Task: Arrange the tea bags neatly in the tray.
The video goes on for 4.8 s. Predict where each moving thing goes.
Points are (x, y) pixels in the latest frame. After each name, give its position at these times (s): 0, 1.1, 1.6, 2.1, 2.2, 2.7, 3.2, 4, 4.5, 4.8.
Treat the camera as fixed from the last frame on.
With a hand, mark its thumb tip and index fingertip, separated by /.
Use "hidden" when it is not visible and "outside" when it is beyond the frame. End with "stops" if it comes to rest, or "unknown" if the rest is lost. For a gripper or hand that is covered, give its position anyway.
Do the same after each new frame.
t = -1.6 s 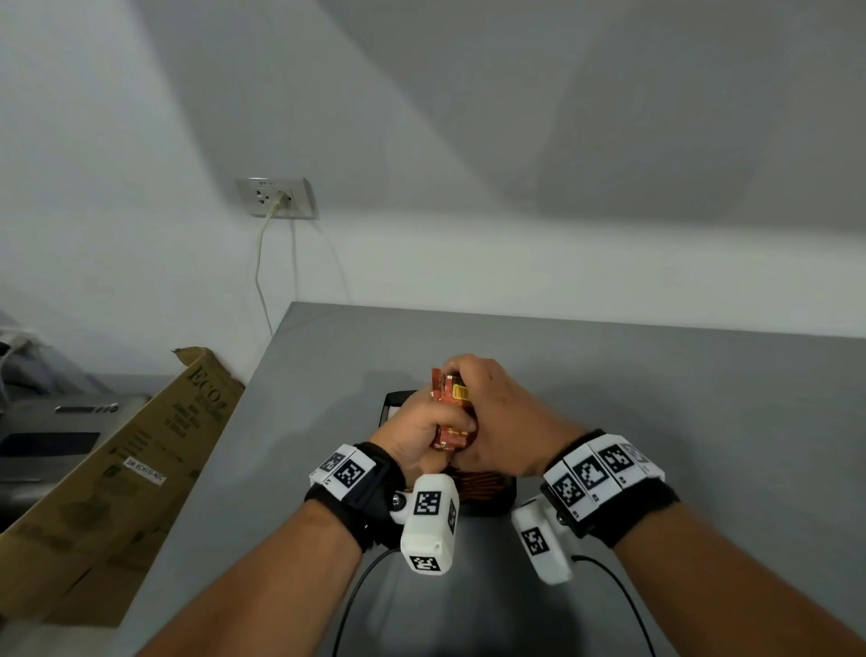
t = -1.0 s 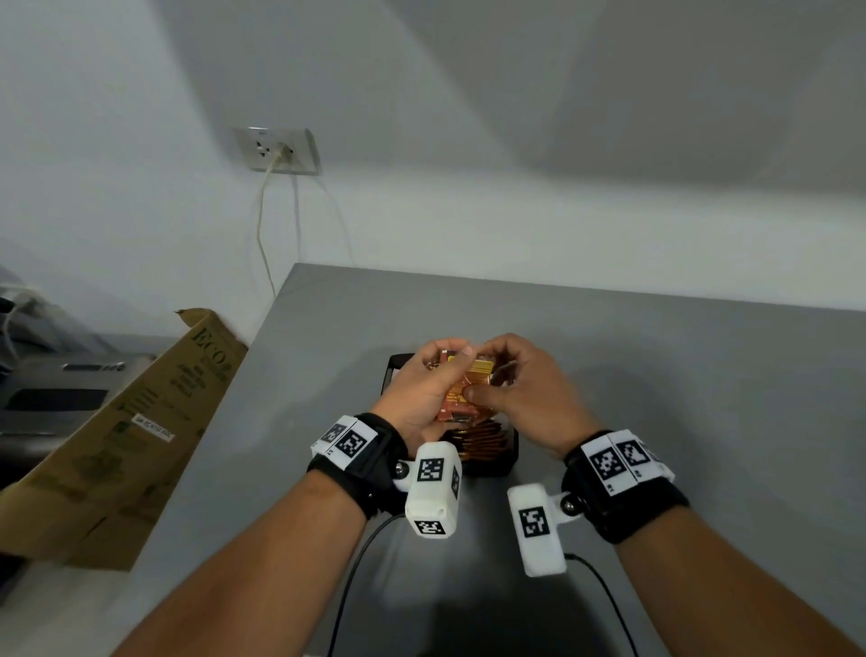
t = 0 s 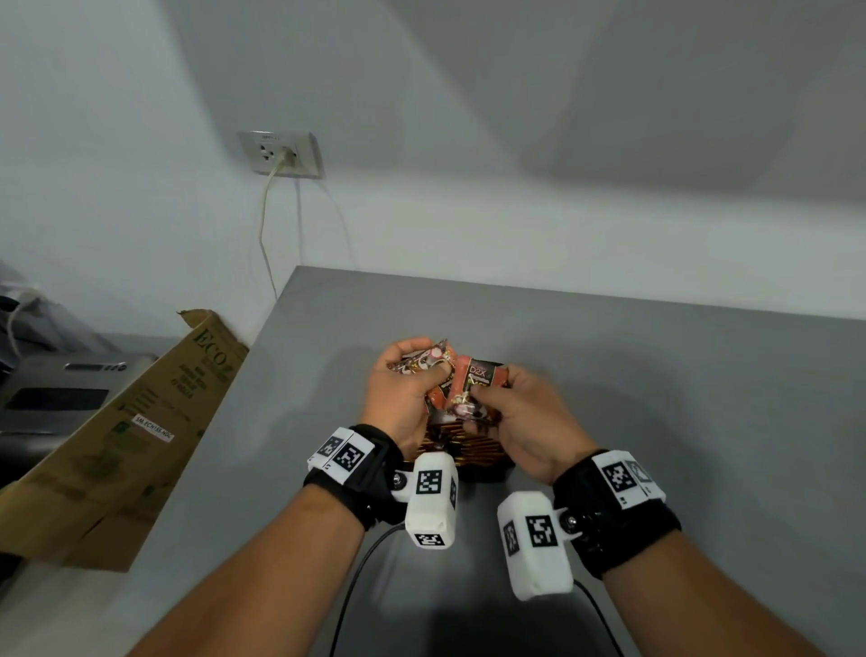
bunch of orange tea bags: (452, 379) (465, 379) (466, 383) (464, 384) (460, 391) (467, 375) (468, 382) (460, 383) (466, 383) (484, 376)
left hand: (450, 374)/(435, 346) (448, 380)/(439, 356) (444, 385)/(447, 360) (423, 399)/(435, 362) (417, 398)/(435, 361) (452, 384)/(442, 369) (447, 386)/(440, 358) (445, 379)/(446, 347) (455, 378)/(447, 361) (420, 387)/(432, 374)
right hand: (471, 389)/(463, 379) (492, 378)/(478, 364) (483, 380)/(474, 366) (494, 378)/(483, 365) (491, 381)/(478, 367) (500, 365)/(488, 347) (495, 372)/(481, 354) (476, 380)/(467, 367) (480, 381)/(465, 363) (507, 367)/(495, 350)

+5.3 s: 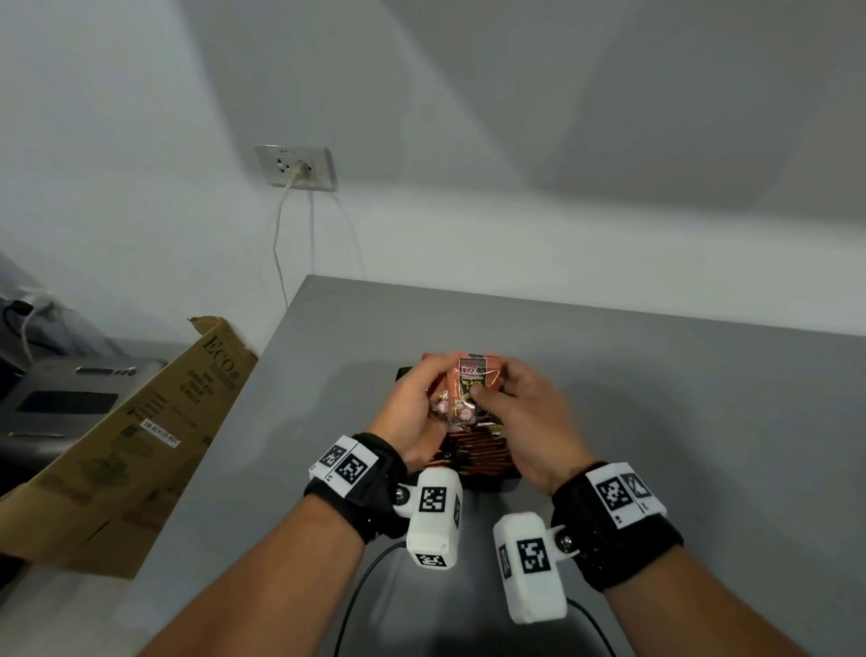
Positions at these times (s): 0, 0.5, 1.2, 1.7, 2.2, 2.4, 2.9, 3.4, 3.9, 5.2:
bunch of orange tea bags: (464, 389) (462, 395) (457, 392) (454, 376) (398, 366) (393, 372) (392, 371) (427, 379) (376, 350) (401, 361)
orange and black tea bag: hidden hidden hidden hidden (490, 365) (491, 378) (490, 379) (486, 385) hidden hidden
left hand: (460, 360)/(481, 369) (482, 406)/(493, 382) (479, 413)/(487, 363) (483, 400)/(473, 342) (419, 357)/(407, 335) (413, 366)/(404, 345) (413, 371)/(408, 352) (449, 393)/(436, 348) (397, 360)/(390, 337) (427, 378)/(417, 334)
right hand: (476, 391)/(470, 363) (455, 453)/(447, 350) (447, 442)/(433, 366) (478, 367)/(467, 342) (517, 355)/(504, 357) (516, 367)/(500, 371) (511, 368)/(500, 370) (460, 356)/(452, 341) (476, 357)/(464, 362) (417, 355)/(409, 342)

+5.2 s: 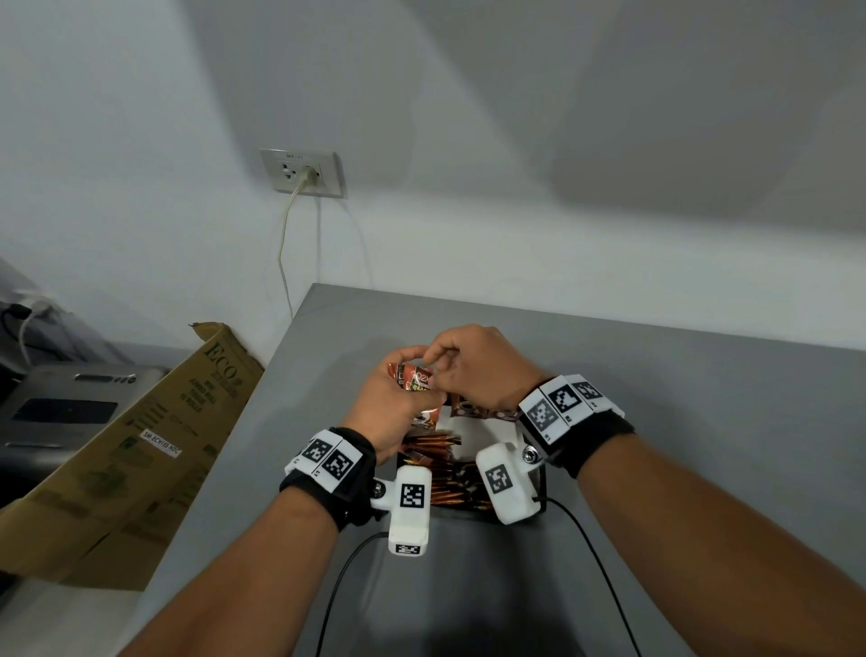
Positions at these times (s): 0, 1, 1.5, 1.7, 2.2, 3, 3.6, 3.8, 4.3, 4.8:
bunch of orange tea bags: (415, 386) (351, 380) (348, 385) (351, 385) (426, 380) (402, 383) (438, 376) (399, 370) (396, 383) hidden
orange and black tea bag: hidden hidden hidden hidden hidden hidden (466, 381) (472, 398) (467, 404) (470, 416)
left hand: (443, 405)/(433, 356) (375, 399)/(366, 366) (374, 404)/(370, 374) (375, 399)/(374, 373) (456, 401)/(434, 352) (425, 396)/(421, 370) (473, 404)/(457, 363) (413, 382)/(420, 367) (412, 402)/(412, 384) (444, 412)/(436, 386)
right hand: (433, 381)/(424, 366) (450, 385)/(437, 390) (446, 385)/(433, 390) (443, 379)/(436, 375) (443, 372)/(440, 360) (530, 400)/(519, 395) (476, 381)/(468, 375) (489, 384)/(478, 380) (492, 389)/(474, 392) (451, 385)/(441, 380)

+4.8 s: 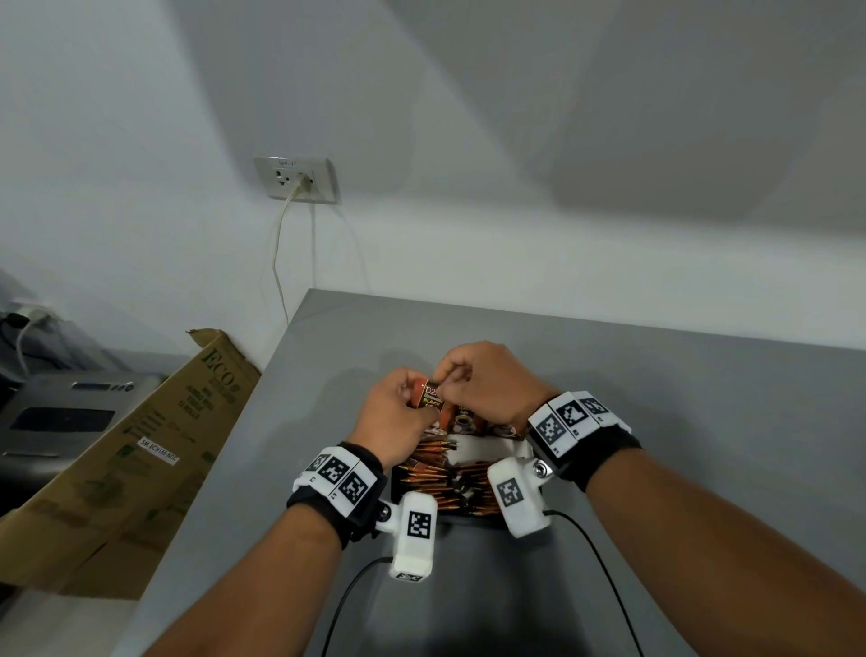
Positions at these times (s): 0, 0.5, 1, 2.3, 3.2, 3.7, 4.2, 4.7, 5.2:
bunch of orange tea bags: hidden hidden hidden (422, 392) (454, 394) (473, 396) (479, 394) (473, 403) (483, 395)
left hand: (439, 417)/(431, 392) (373, 414)/(378, 392) (412, 463)/(403, 420) (434, 410)/(405, 389) (488, 414)/(483, 390) (466, 401)/(469, 379) (468, 412)/(470, 382) (484, 433)/(468, 403) (479, 407)/(463, 374)
right hand: (446, 390)/(435, 386) (441, 387)/(420, 396) (430, 419)/(423, 414) (441, 394)/(430, 388) (465, 385)/(473, 351) (533, 363)/(517, 351) (500, 370)/(501, 370) (487, 399)/(480, 395) (494, 392)/(471, 378)

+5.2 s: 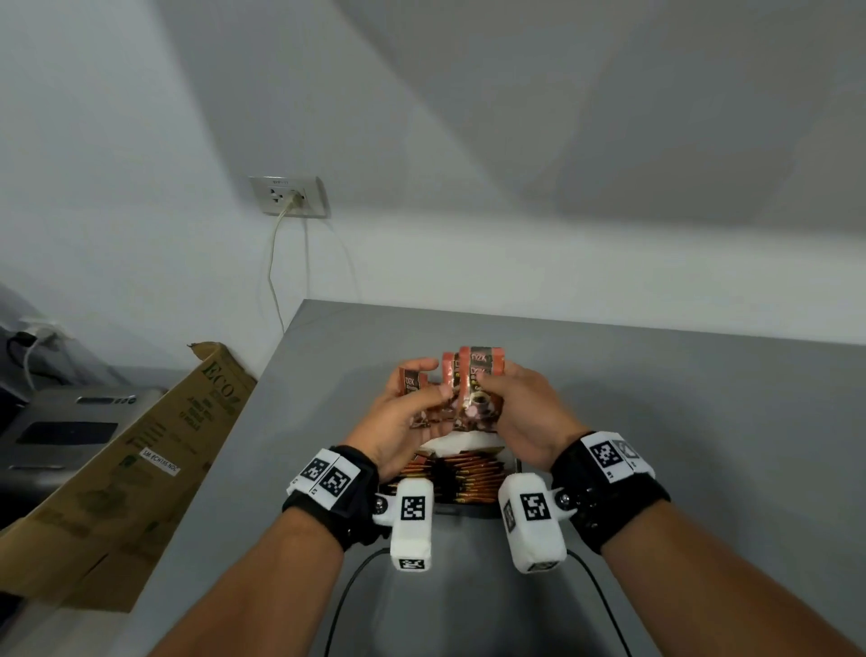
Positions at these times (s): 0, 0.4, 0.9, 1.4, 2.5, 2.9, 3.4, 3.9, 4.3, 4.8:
bunch of orange tea bags: (460, 386) (439, 400) (437, 411) (428, 405) (349, 410) (380, 391) (372, 401) (406, 400) (400, 393) (392, 402)
orange and black tea bag: hidden hidden hidden hidden hidden (398, 384) (441, 405) stops
left hand: (456, 396)/(443, 367) (453, 399)/(465, 383) (452, 415)/(457, 361) (457, 428)/(436, 365) (357, 414)/(352, 385) (418, 405)/(396, 372) (395, 409)/(389, 388) (428, 418)/(414, 383) (421, 401)/(418, 377) (413, 413)/(412, 389)
right hand: (470, 382)/(449, 371) (434, 442)/(439, 360) (432, 456)/(414, 385) (447, 397)/(438, 375) (432, 392)/(414, 396) (423, 385)/(415, 377) (473, 399)/(456, 402) (439, 397)/(433, 388) (511, 397)/(501, 392) (501, 403)/(497, 403)

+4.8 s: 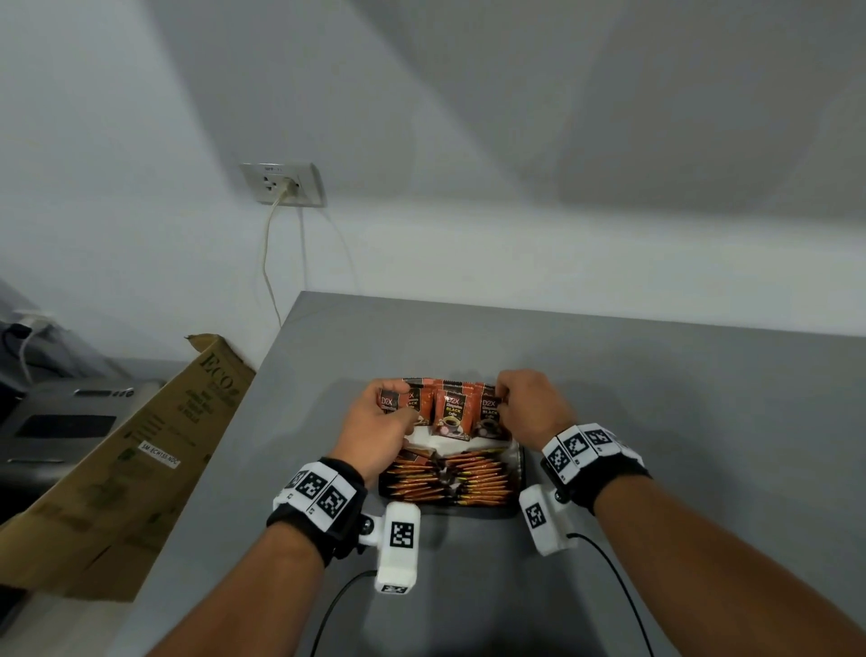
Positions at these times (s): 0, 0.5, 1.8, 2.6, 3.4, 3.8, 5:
orange and black tea bag: hidden (432, 402) (407, 408) (406, 404) (406, 404) hidden hidden
bunch of orange tea bags: hidden hidden hidden (404, 450) (416, 447) (395, 407) (432, 406)
left hand: (413, 413)/(412, 388) (449, 424)/(437, 385) (374, 434)/(374, 417) (395, 451)/(379, 431) (396, 440)/(418, 431) (379, 404)/(390, 392) (431, 370)/(452, 378)
right hand: (504, 401)/(500, 400) (466, 395)/(463, 380) (428, 389)/(415, 395) (414, 448)/(407, 428) (470, 436)/(456, 438) (472, 437)/(458, 436) (481, 382)/(471, 377)

